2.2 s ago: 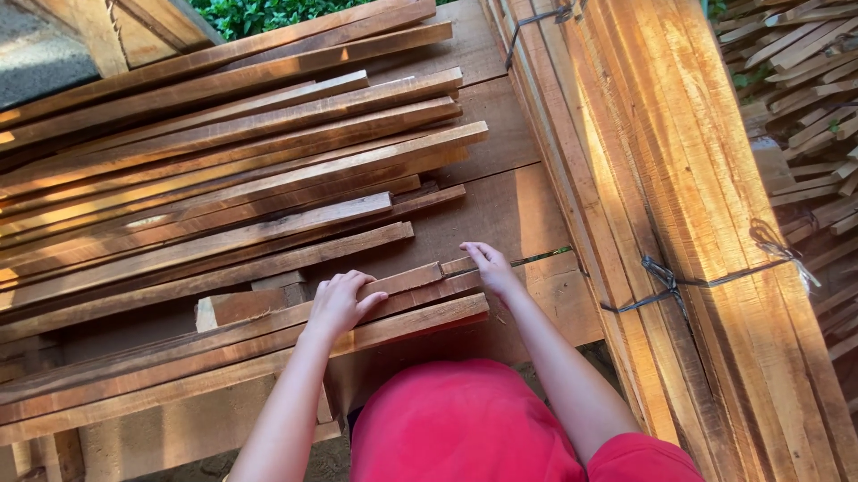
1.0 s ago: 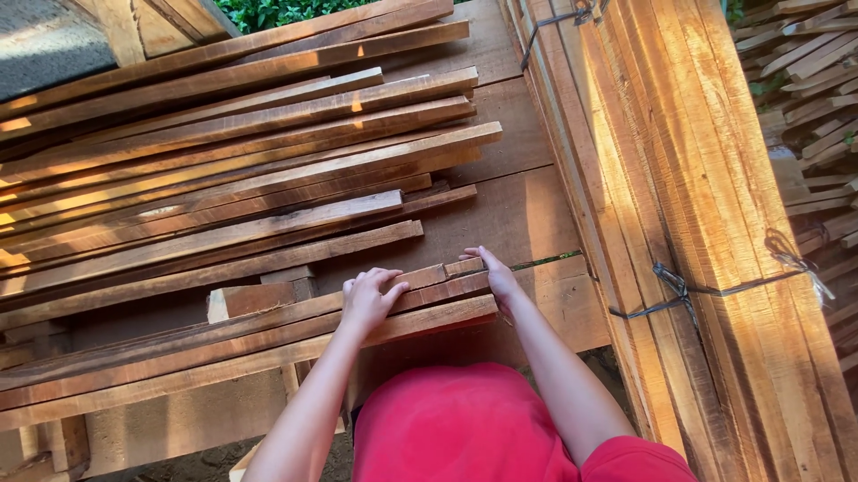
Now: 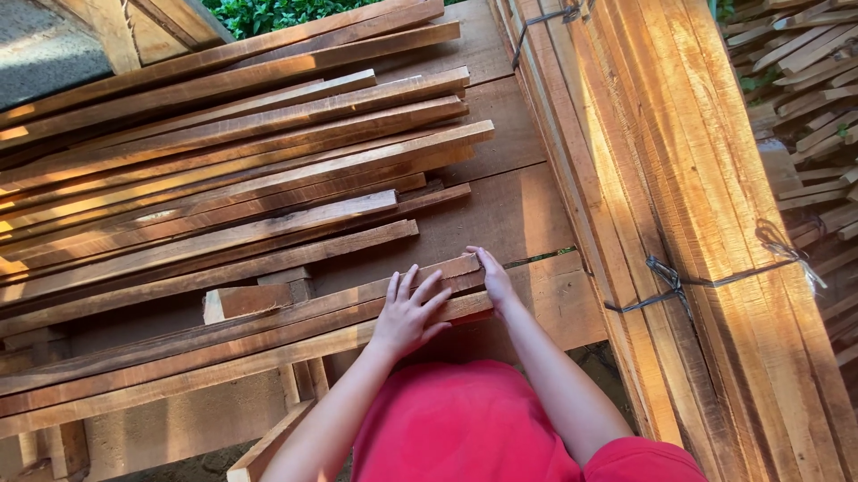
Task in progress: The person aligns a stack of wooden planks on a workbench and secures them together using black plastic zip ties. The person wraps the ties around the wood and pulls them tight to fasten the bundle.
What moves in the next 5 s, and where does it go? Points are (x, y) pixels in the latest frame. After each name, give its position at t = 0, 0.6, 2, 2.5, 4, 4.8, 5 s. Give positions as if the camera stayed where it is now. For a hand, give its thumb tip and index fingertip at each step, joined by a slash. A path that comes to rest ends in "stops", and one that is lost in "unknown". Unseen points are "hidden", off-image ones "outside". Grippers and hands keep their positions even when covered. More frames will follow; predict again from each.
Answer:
stack of long wooden planks: (231, 348) (226, 353) (181, 372) (154, 380) (145, 376) (111, 382) (116, 377)
left hand: (450, 326)/(450, 289) (455, 328)/(450, 301) (380, 321)/(373, 284) (263, 384)/(231, 323) (178, 402)/(161, 345) (104, 429)/(118, 438) (138, 397)/(188, 387)
right hand: (479, 251)/(463, 247) (477, 255)/(463, 248) (371, 318)/(374, 292) (313, 327)/(332, 293) (177, 408)/(163, 338) (178, 398)/(150, 340) (151, 406)/(143, 334)

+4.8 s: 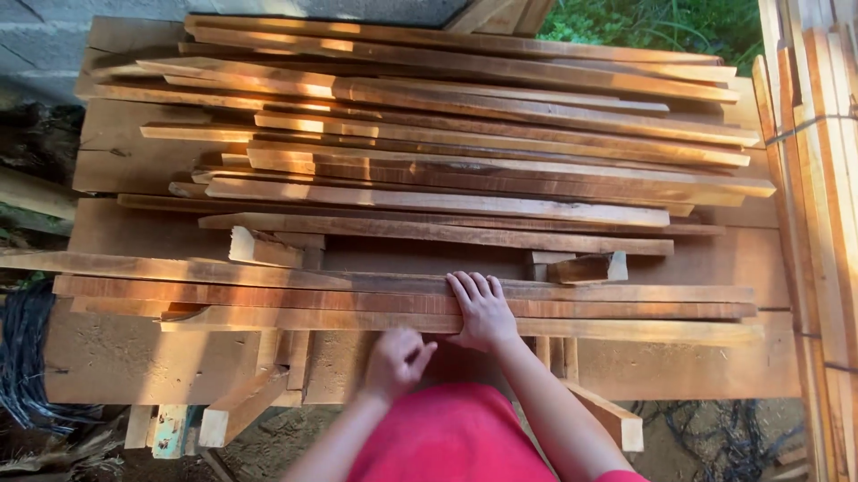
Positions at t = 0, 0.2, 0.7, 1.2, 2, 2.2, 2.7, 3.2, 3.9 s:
stack of long wooden planks: (389, 303) (388, 299) (374, 300) (370, 297) (358, 297) (376, 302) (392, 299) (377, 305) (376, 306)
left hand: (433, 345)/(419, 359) (424, 325)/(422, 330) (414, 302)/(415, 302) (393, 296)/(394, 304) (377, 291)/(378, 308) (382, 287)/(394, 302) (331, 306)/(339, 318) (339, 300)/(352, 327) (334, 301)/(346, 329)
right hand: (446, 337)/(453, 273) (435, 337)/(447, 266) (434, 308)/(439, 278) (414, 302)/(418, 282) (391, 301)/(404, 267) (418, 298)/(430, 310) (556, 311)/(520, 311) (550, 304)/(520, 320) (534, 314)/(554, 335)

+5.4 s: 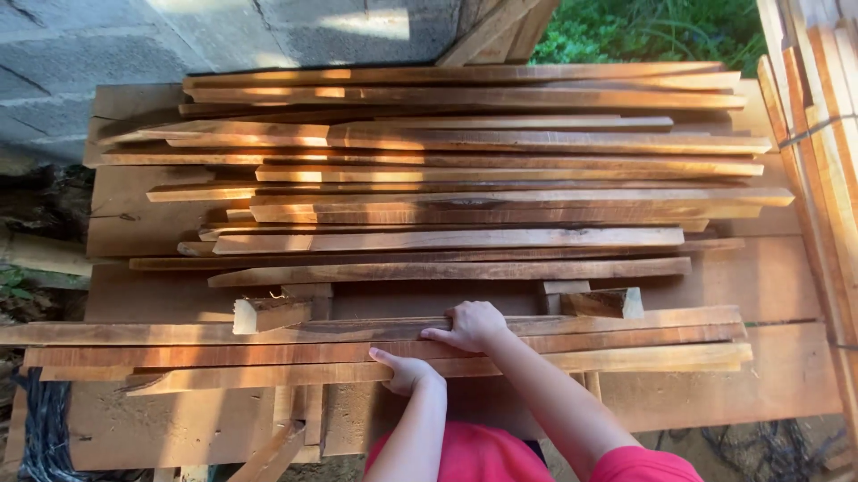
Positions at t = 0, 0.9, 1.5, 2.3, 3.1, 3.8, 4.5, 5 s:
stack of long wooden planks: (382, 351) (399, 350) (407, 354) (392, 338) (387, 340) (381, 344) (329, 337) (329, 337)
left hand: (371, 346)/(383, 367) (422, 331)/(415, 353) (419, 384)/(420, 317) (400, 361)/(405, 312) (392, 336)/(397, 315) (400, 377)/(386, 331) (186, 384)/(174, 358) (106, 426)/(102, 420)
right hand: (426, 335)/(451, 327) (462, 390)/(446, 319) (462, 389)/(450, 322) (435, 384)/(434, 334) (425, 398)/(431, 336) (409, 388)/(423, 330) (165, 388)/(186, 345) (87, 435)/(113, 406)

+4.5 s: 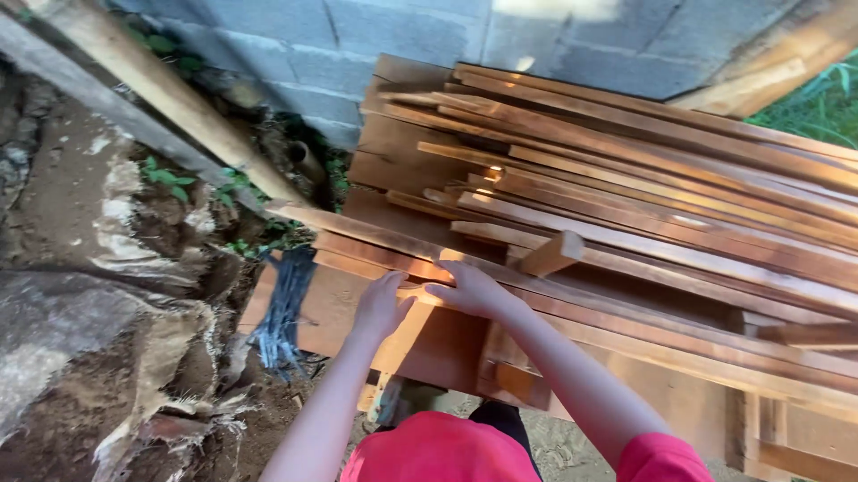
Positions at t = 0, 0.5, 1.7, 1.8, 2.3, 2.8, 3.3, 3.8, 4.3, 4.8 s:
black plastic tie: hidden hidden (447, 274) (466, 279) (484, 311) (482, 290) (481, 286) (461, 318) (489, 300) (475, 317)
left hand: (412, 301)/(405, 277) (306, 320)/(302, 315) (390, 340)/(392, 340) (395, 329)/(407, 335) (405, 301)/(436, 295) (417, 303)/(439, 298) (431, 303)/(446, 298) (439, 330)/(450, 322) (433, 324)/(450, 336) (476, 301)/(468, 276)
right hand: (431, 291)/(438, 266) (319, 316)/(330, 303) (415, 224)/(415, 225) (450, 227)/(444, 218) (441, 242)/(443, 255) (442, 256)/(441, 257) (444, 251)/(444, 256) (459, 269)/(463, 245) (496, 301)/(491, 289) (472, 301)/(468, 300)

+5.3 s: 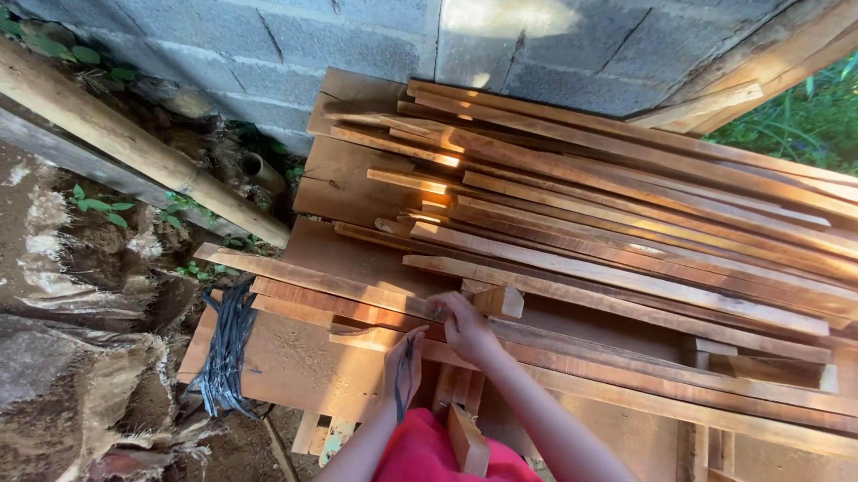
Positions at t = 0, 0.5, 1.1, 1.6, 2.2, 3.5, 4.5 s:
black plastic tie: (409, 355) (416, 272) (406, 314) (415, 303) (415, 315) (415, 304) (419, 316)
left hand: (420, 341)/(427, 328) (412, 364)/(402, 390) (423, 284)/(410, 309) (426, 265)/(422, 299) (436, 245)/(432, 272) (418, 302)/(417, 305) (421, 307)/(416, 310)
right hand: (451, 318)/(430, 301) (420, 289)/(420, 294) (415, 315)/(413, 315) (424, 288)/(422, 290) (419, 300)/(418, 298) (427, 297)/(423, 291) (434, 311)/(428, 313)

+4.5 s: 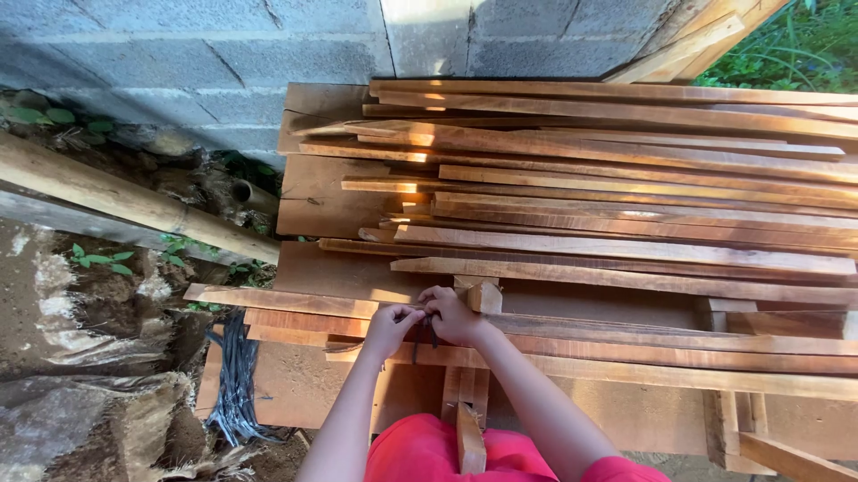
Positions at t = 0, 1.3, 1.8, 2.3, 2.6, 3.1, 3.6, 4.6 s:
black plastic tie: (421, 324) (425, 303) (424, 314) (422, 312) (422, 315) (425, 326) (416, 316) (425, 320)
left hand: (422, 315)/(418, 318) (420, 306)/(423, 320) (421, 322)/(426, 343) (418, 327)/(426, 348) (419, 321)/(422, 346) (422, 317)/(415, 334) (421, 314)/(438, 314) (419, 321)/(422, 341)
right hand: (434, 317)/(429, 320) (423, 288)/(428, 299) (424, 282)/(430, 285) (421, 269)/(414, 280) (417, 274)/(416, 280) (420, 292)/(422, 301) (414, 282)/(419, 290) (420, 265)/(420, 291)

